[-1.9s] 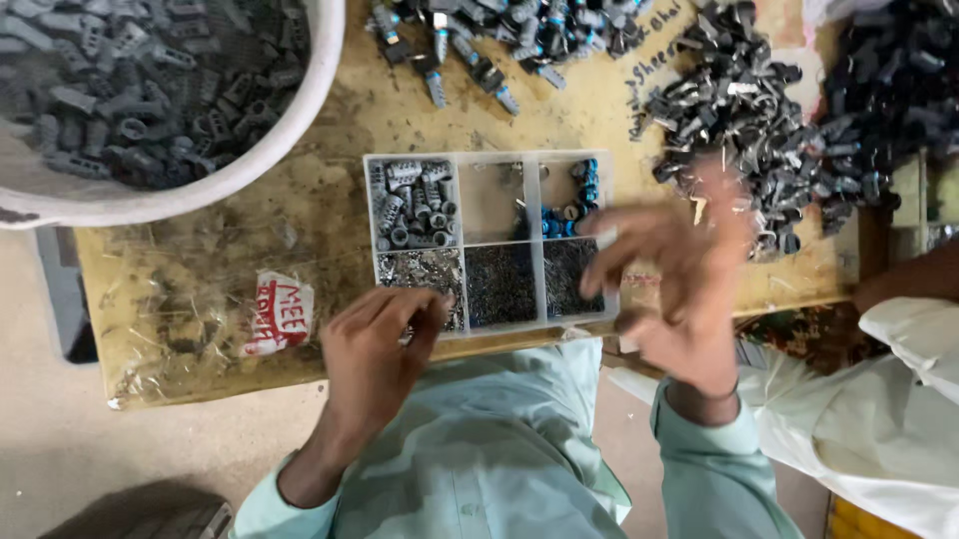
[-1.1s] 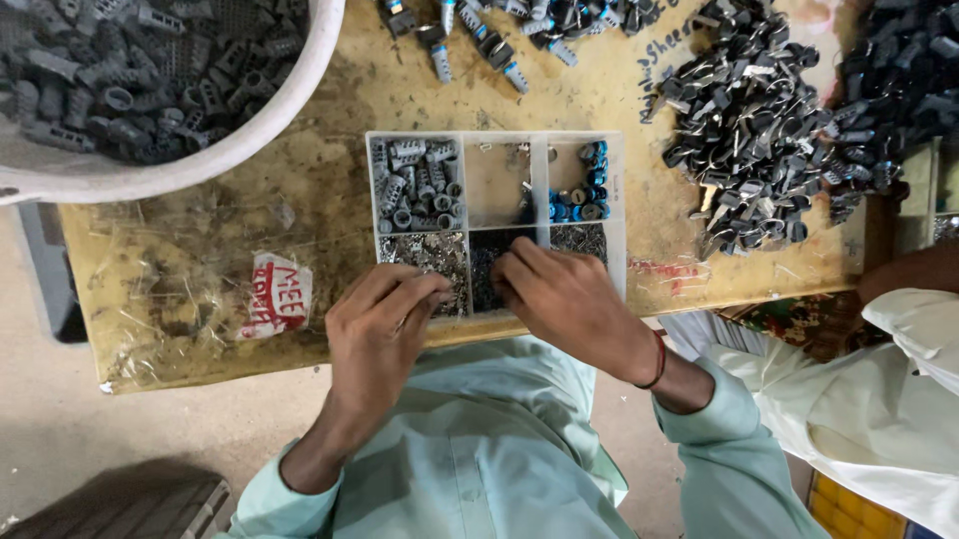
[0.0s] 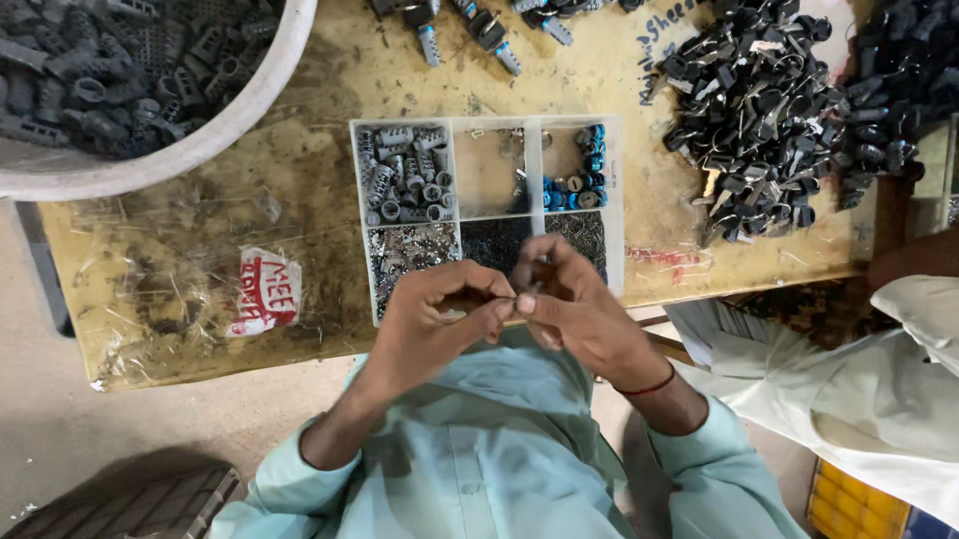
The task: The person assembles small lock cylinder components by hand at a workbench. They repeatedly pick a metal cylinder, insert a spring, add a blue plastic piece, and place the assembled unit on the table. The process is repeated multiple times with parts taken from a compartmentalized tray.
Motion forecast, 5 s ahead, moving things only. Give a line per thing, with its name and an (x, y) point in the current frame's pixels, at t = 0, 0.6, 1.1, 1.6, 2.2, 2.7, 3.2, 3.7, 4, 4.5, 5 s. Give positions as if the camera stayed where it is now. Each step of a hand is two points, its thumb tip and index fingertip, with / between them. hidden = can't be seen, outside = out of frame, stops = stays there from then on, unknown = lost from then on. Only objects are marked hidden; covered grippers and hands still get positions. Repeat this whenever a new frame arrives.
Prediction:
grey metal lock cylinder: hidden hidden hidden hidden hidden hidden hidden hidden (486, 268) (501, 296) (506, 304)
tiny silver metal piece: (515, 302) (499, 299) (519, 304) (519, 261) (515, 284) (522, 293) (504, 302) (475, 303) (475, 285) hidden hidden
left hand: (502, 307)/(503, 294) (494, 301)/(491, 290) (518, 308)/(513, 296) (516, 270)/(515, 265) (507, 288)/(508, 280) (513, 291)/(516, 285) (499, 312)/(505, 306) (469, 307)/(474, 302) (468, 286)/(472, 286) (490, 300)/(477, 305) (491, 310)/(478, 315)
right hand: (523, 302)/(527, 274) (588, 258)/(594, 249) (606, 244)/(614, 232) (602, 242)/(606, 232) (550, 287)/(553, 274) (532, 297)/(538, 285) (522, 312)/(516, 304) (400, 164)/(408, 153) (501, 295)/(483, 252) (523, 287)/(510, 274) (527, 297)/(511, 283)

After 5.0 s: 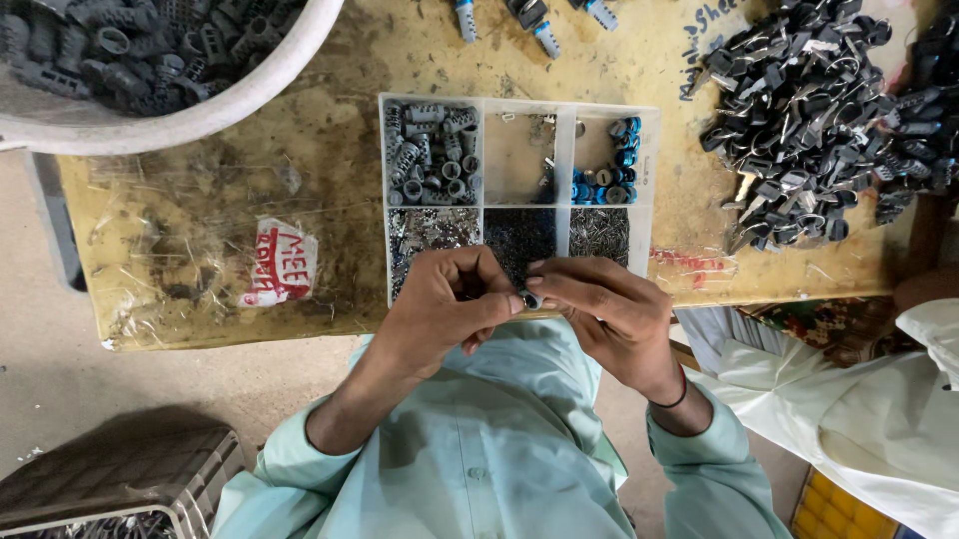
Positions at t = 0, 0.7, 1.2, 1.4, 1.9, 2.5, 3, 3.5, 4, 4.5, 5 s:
grey metal lock cylinder: (530, 299) (519, 280) (531, 283) hidden hidden hidden hidden hidden hidden hidden (659, 166)
blue lock cap: hidden hidden (545, 283) (529, 292) (543, 319) (513, 269) (525, 274) (534, 279) (538, 290) (554, 315) (664, 170)
pair of black-headed keys: hidden hidden hidden hidden hidden (688, 182) (728, 193) (586, 280) (582, 294) (630, 238) (668, 193)
left hand: (515, 304)/(501, 308) (510, 292)/(508, 279) (505, 319)/(532, 301) (502, 323)/(527, 300) (536, 329)/(535, 304) (516, 278)/(511, 248) (519, 280)/(531, 253) (519, 290)/(540, 258) (520, 307)/(540, 264) (545, 329)/(553, 293) (457, 253)/(462, 231)
right hand: (553, 294)/(539, 278) (595, 183)/(588, 164) (559, 287)/(548, 270) (545, 295)/(542, 285) (531, 323)/(549, 289) (711, 220)/(710, 202) (757, 186)/(729, 182) (602, 277)/(594, 242) (602, 304)/(589, 253) (590, 322)/(566, 269) (688, 207)/(722, 169)

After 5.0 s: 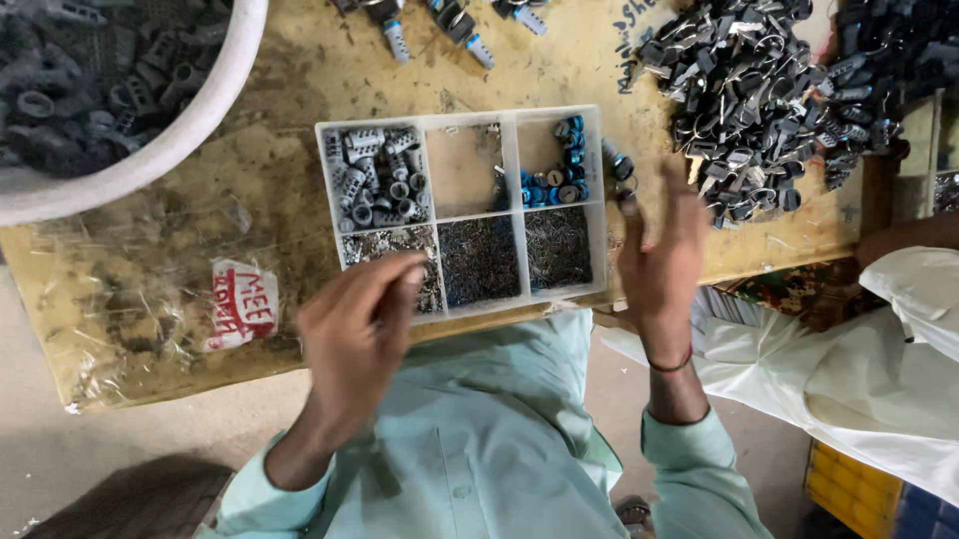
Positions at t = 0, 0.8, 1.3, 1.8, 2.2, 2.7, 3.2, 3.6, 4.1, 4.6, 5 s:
tiny silver metal piece: hidden hidden hidden (463, 296) (481, 285) (481, 291) (485, 307) stops
left hand: (418, 271)/(419, 249) (403, 295)/(409, 269) (396, 284)/(393, 267) (452, 298)/(451, 281) (467, 290)/(471, 271) (471, 300)/(472, 280) (471, 311)/(468, 278) (484, 311)/(482, 301) (479, 306)/(478, 287) stops
right hand: (640, 197)/(666, 157) (484, 275)/(488, 262) (487, 269)/(482, 258) (487, 311)/(486, 293) (497, 291)/(503, 275) (500, 295)/(499, 276) (497, 309)/(497, 288) (497, 307)/(501, 282) (508, 292)/(513, 270) (548, 263)/(554, 245) (576, 250)/(581, 240)

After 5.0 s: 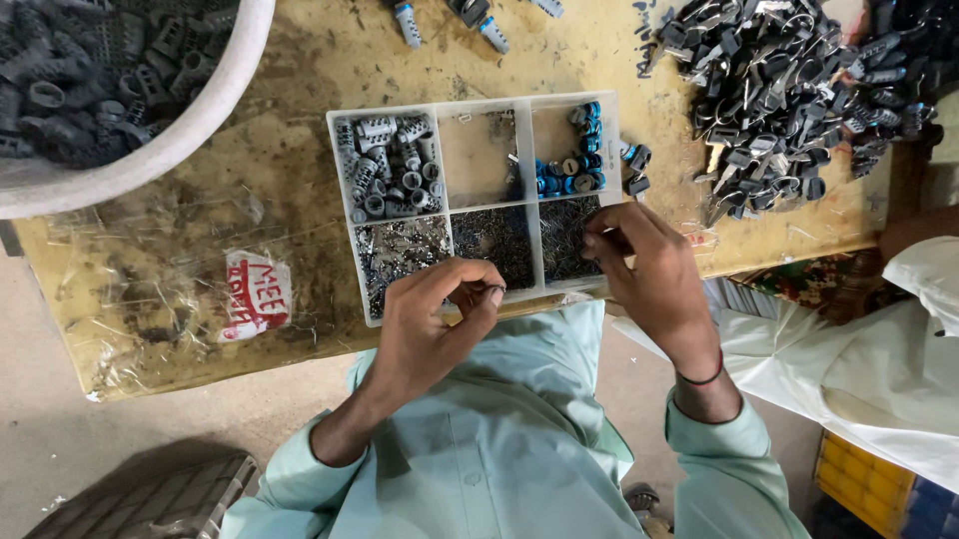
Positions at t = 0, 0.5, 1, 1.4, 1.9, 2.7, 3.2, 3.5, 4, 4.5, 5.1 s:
grey metal lock cylinder: hidden hidden hidden hidden hidden hidden (484, 240) (500, 271) (489, 288) (499, 294) (509, 277)
tiny silver metal piece: (501, 290) (516, 279) (516, 302) (482, 296) (483, 295) (503, 317) (479, 271) (487, 282) hidden hidden hidden
left hand: (495, 296)/(494, 282) (505, 281)/(511, 272) (501, 306)/(503, 298) (477, 296)/(482, 295) (476, 297)/(478, 298) (494, 324)/(494, 314) (467, 271)/(474, 271) (478, 282)/(482, 285) (482, 286)/(476, 289) (495, 306)/(493, 288) (496, 317)/(506, 294)
right hand: (593, 240)/(599, 229) (529, 290)/(538, 276) (517, 309)/(534, 285) (663, 214)/(667, 198) (614, 211)/(613, 196) (420, 151)/(432, 141) (501, 270)/(511, 253) (515, 277)/(496, 249) (548, 304)/(494, 273) (561, 184)/(561, 168) (535, 284)/(521, 266)

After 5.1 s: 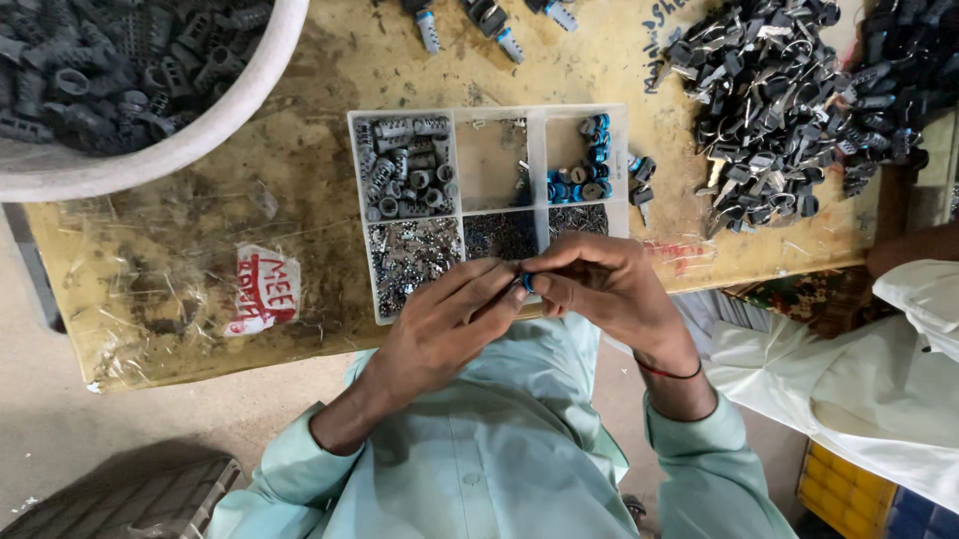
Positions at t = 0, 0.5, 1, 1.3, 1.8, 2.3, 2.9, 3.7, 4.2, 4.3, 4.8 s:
grey metal lock cylinder: (632, 160) (632, 160) (633, 156) (534, 225) (564, 238) hidden hidden hidden hidden hidden hidden
blue lock cap: (637, 165) (637, 165) (639, 160) (537, 236) (565, 244) hidden hidden hidden hidden hidden hidden
pair of black-headed keys: (643, 186) (643, 186) (661, 186) (564, 262) (553, 270) (528, 332) hidden hidden hidden hidden hidden
grey metal lock cylinder: (517, 280) (520, 321) hidden hidden hidden hidden hidden hidden hidden hidden hidden
tiny silver metal piece: hidden hidden hidden hidden hidden hidden hidden (455, 284) (517, 277) (518, 278) (502, 296)
left hand: (502, 319)/(515, 296) (515, 324)/(527, 296) (515, 303)/(520, 277) (529, 302)/(532, 272) (509, 301)/(510, 269) (505, 323)/(496, 317) (432, 275)/(425, 273) (456, 291)/(451, 273) (503, 286)/(509, 267) (505, 288)/(509, 269) (493, 301)/(495, 287)
right hand: (542, 287)/(528, 270) (530, 319)/(520, 267) (649, 194)/(667, 169) (567, 270)/(584, 245) (540, 287)/(585, 270) (539, 388)/(526, 308) (510, 274)/(516, 262) (526, 271)/(517, 267) (528, 276)/(510, 279) (528, 278)/(508, 280) (555, 280)/(557, 267)

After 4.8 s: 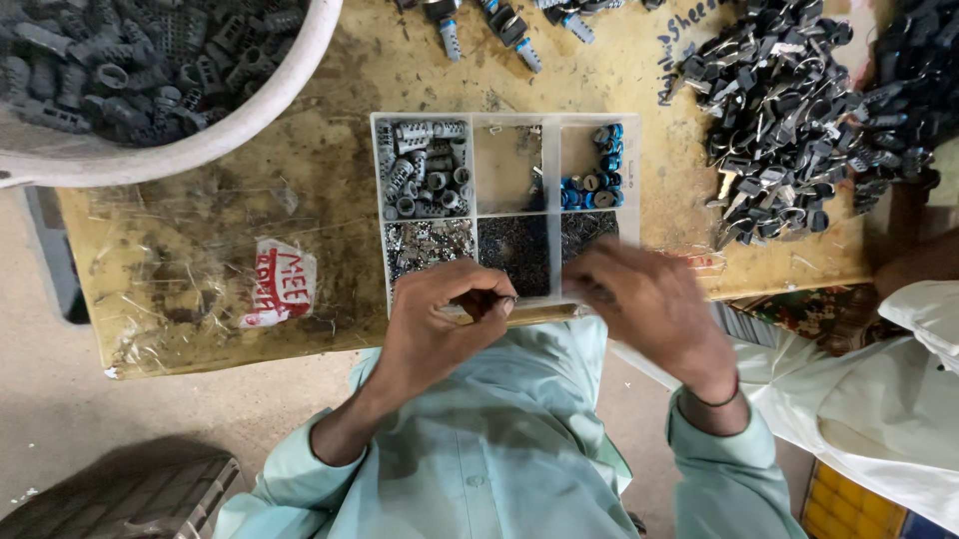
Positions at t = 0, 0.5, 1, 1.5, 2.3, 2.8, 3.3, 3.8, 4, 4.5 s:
grey metal lock cylinder: hidden hidden hidden hidden (459, 176) (503, 284) (503, 298) (510, 282) (516, 287) (534, 299)
tiny silver metal piece: (512, 299) (514, 303) (534, 303) (527, 299) (508, 313) (488, 300) hidden hidden hidden hidden
left hand: (503, 304)/(506, 290) (509, 306)/(510, 293) (522, 305)/(529, 295) (519, 302)/(518, 290) (501, 318)/(505, 312) (477, 304)/(479, 300) (488, 304)/(478, 305) (511, 312)/(494, 276) (518, 305)/(516, 279) (529, 308)/(532, 290)
right hand: (565, 286)/(568, 273) (610, 257)/(610, 248) (544, 315)/(550, 299) (536, 306)/(550, 292) (459, 168)/(463, 158) (514, 294)/(499, 266) (531, 295)/(499, 280) (516, 294)/(518, 259) (516, 303)/(524, 260) (601, 133)/(605, 127)

